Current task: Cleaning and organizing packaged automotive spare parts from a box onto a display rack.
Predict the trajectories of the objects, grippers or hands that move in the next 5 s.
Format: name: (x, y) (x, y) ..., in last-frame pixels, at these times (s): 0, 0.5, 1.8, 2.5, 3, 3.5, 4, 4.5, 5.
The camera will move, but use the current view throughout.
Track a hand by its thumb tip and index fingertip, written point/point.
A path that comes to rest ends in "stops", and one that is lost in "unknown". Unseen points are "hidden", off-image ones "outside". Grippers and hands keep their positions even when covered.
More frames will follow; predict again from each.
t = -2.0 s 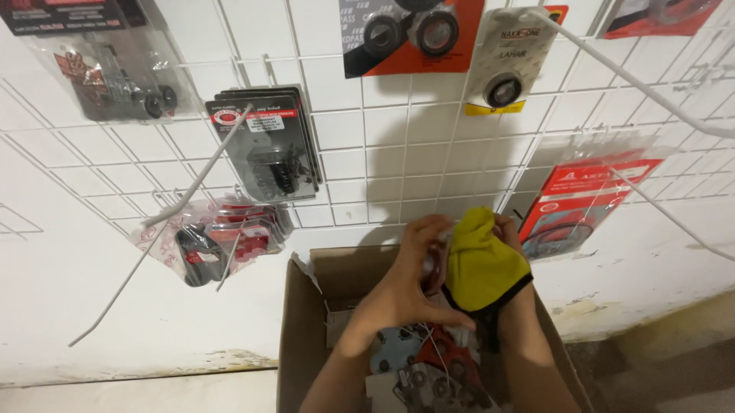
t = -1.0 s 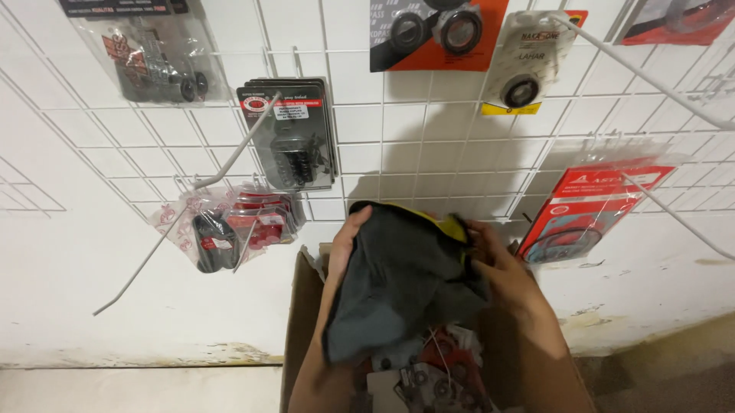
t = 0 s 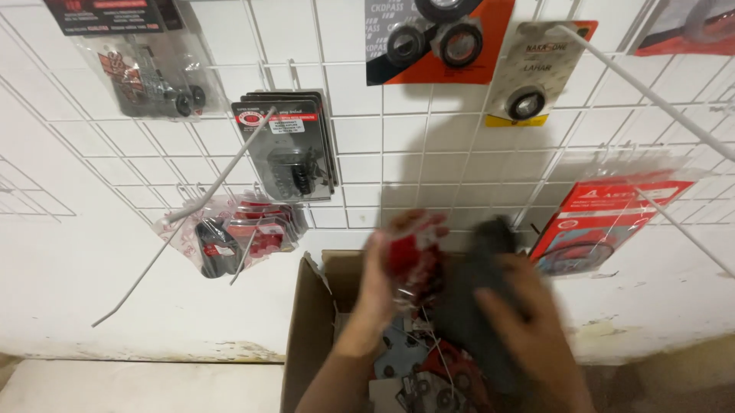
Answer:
grey and yellow cloth: (485, 301) (462, 324) (439, 252) (443, 247) (422, 268) (445, 247) (448, 254) (422, 273) (434, 256)
small red blister pack of bolts: (416, 262) (422, 315) (415, 278) (413, 277) (416, 280) (420, 285) (418, 286) (396, 254) (405, 273)
left hand: (378, 232)/(424, 208) (446, 286)/(466, 259) (386, 236)/(420, 233) (382, 236)/(400, 229) (402, 239)/(438, 246) (405, 243)/(444, 232) (402, 239)/(442, 243) (385, 231)/(413, 236) (391, 233)/(403, 229)
right hand: (486, 301)/(488, 283) (470, 284)/(459, 270) (448, 279)/(432, 237) (448, 283)/(437, 245) (419, 317)/(403, 271) (451, 286)/(441, 240) (453, 293)/(439, 246) (413, 326)/(395, 302) (446, 304)/(422, 278)

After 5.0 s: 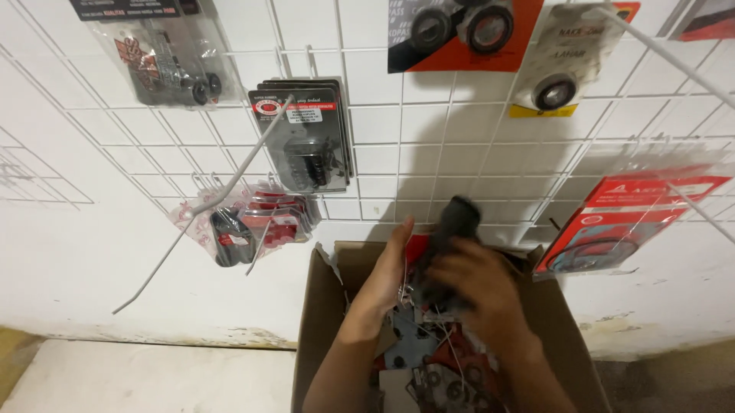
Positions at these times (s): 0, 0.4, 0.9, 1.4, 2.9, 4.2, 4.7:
grey and yellow cloth: (446, 250) (455, 243) (451, 255) (453, 249) (454, 250) (455, 257) (460, 263)
small red blister pack of bolts: (415, 266) (418, 266) (423, 280) (426, 292) (406, 250) hidden hidden
left hand: (402, 226)/(413, 221) (403, 225)/(413, 221) (398, 236)/(410, 225) (432, 244)/(449, 235) (373, 246)/(402, 203) (441, 271)/(441, 220) (447, 261)/(444, 216)
right hand: (456, 300)/(433, 273) (470, 295)/(441, 262) (454, 296)/(439, 254) (456, 288)/(439, 248) (460, 288)/(441, 251) (455, 273)/(458, 235) (460, 274)/(459, 235)

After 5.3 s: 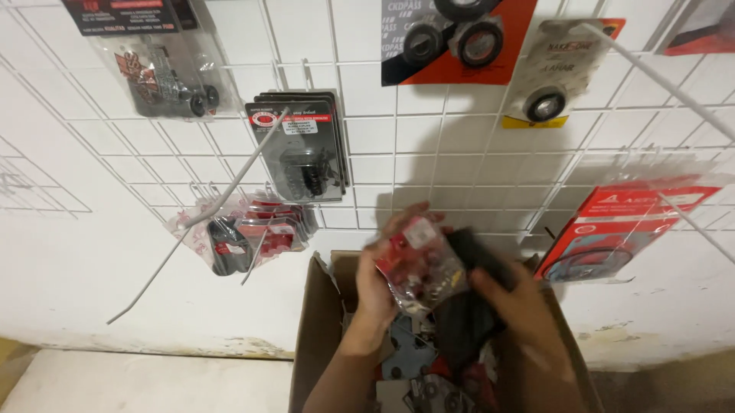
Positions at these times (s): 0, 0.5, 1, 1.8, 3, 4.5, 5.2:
grey and yellow cloth: (473, 301) (458, 307) (450, 270) (477, 245) (480, 235) (468, 251) (442, 270)
small red blister pack of bolts: (418, 266) (449, 252) (429, 267) (447, 280) (434, 278) (431, 270) (439, 252)
left hand: (386, 244)/(426, 202) (449, 257)/(436, 229) (429, 245)/(445, 258) (444, 254)/(459, 260) (436, 255)/(451, 257) (436, 255)/(445, 249) (422, 244)/(435, 255)
right hand: (477, 281)/(474, 253) (453, 287)/(456, 254) (454, 289)/(450, 252) (478, 257)/(476, 235) (470, 259)/(462, 234) (459, 282)/(450, 252) (428, 308)/(421, 283)

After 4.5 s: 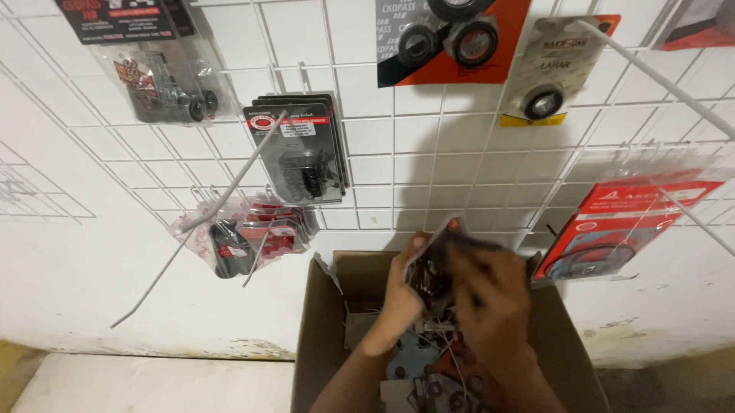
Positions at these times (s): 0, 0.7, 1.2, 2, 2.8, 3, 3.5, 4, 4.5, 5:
grey and yellow cloth: (469, 252) (443, 271) (475, 245) (469, 252) (473, 261) (428, 285) (445, 301) (473, 321) (490, 267) (463, 257)
small red blister pack of bolts: (432, 271) (440, 253) (425, 265) (418, 253) (445, 271) (442, 252) (434, 266) (452, 259) (446, 256) (445, 236)
left hand: (437, 257)/(446, 250) (423, 245)/(436, 256) (427, 251)/(434, 237) (417, 247)/(419, 226) (437, 254)/(453, 255) (420, 241)/(437, 254) (427, 242)/(437, 239) (433, 260)/(434, 245) (441, 258)/(450, 206) (421, 235)/(457, 212)
right hand: (460, 283)/(451, 253) (429, 309)/(422, 284) (456, 270)/(453, 243) (448, 273)/(446, 250) (465, 256)/(468, 234) (421, 311)/(419, 287) (445, 280)/(448, 253) (479, 275)/(483, 239) (503, 265)/(493, 235) (437, 302)/(428, 264)

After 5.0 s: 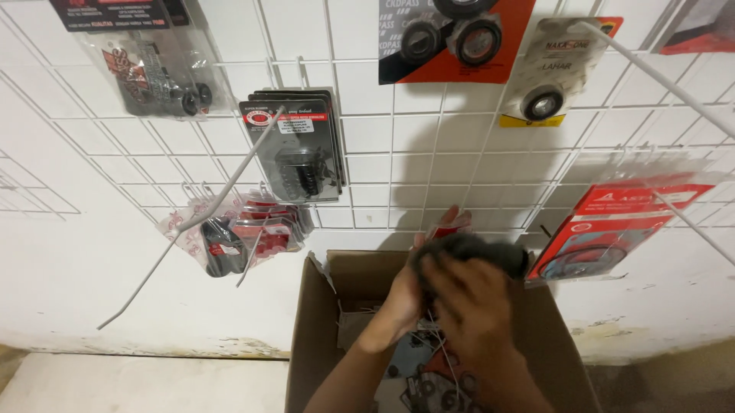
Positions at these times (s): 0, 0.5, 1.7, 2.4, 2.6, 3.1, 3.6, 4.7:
grey and yellow cloth: (462, 257) (485, 241) (452, 252) (463, 319) (456, 359) (411, 376) stops
small red blister pack of bolts: (443, 235) (448, 273) (416, 239) (433, 248) (439, 248) (342, 305) (257, 297) (263, 239)
left hand: (419, 234)/(456, 212) (436, 255)/(457, 224) (399, 239)/(435, 214) (433, 231)/(446, 207) (437, 236)/(452, 212) (328, 291)/(336, 280) (231, 280)/(237, 277) (245, 228)/(235, 220)
right hand: (436, 301)/(427, 263) (471, 270)/(464, 230) (450, 295)/(429, 257) (473, 285)/(466, 267) (431, 327)/(410, 313) (384, 300)/(358, 289) (281, 276)/(279, 267) (286, 237)/(293, 218)

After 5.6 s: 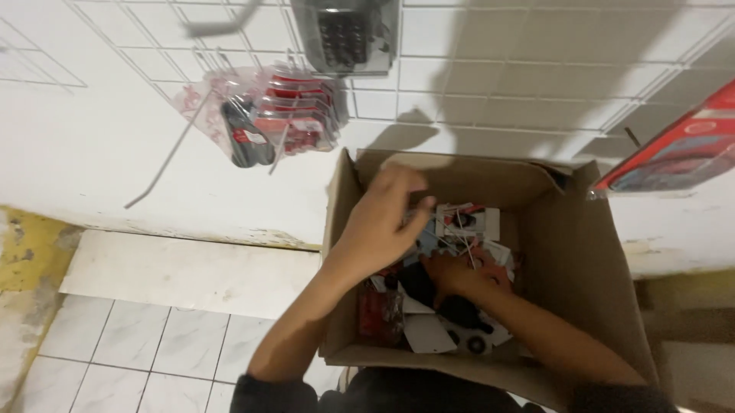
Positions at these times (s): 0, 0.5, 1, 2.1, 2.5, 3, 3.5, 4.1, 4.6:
grey and yellow cloth: (442, 294) (474, 220) (492, 244) (674, 130) (542, 112) (538, 114) (512, 121) (552, 109) (532, 146)
black and orange card of ring seals: hidden (477, 287) (464, 289) (491, 133) (489, 155) (491, 169) (495, 173) (502, 171) (507, 173)
left hand: (428, 199)/(420, 189) (433, 264)/(427, 256) (446, 258)/(438, 253) (466, 125)/(506, 79) (459, 123)/(508, 114) (469, 129)/(512, 122) (466, 140)/(502, 122) (456, 132)/(465, 127) (462, 130)/(508, 116)
right hand: (441, 307)/(424, 259) (482, 226)/(480, 209) (480, 239)/(482, 229) (692, 142)/outside (492, 154)/(532, 88) (512, 153)/(534, 104) (509, 167)/(502, 116) (546, 164)/(534, 114) (530, 196)/(510, 161)

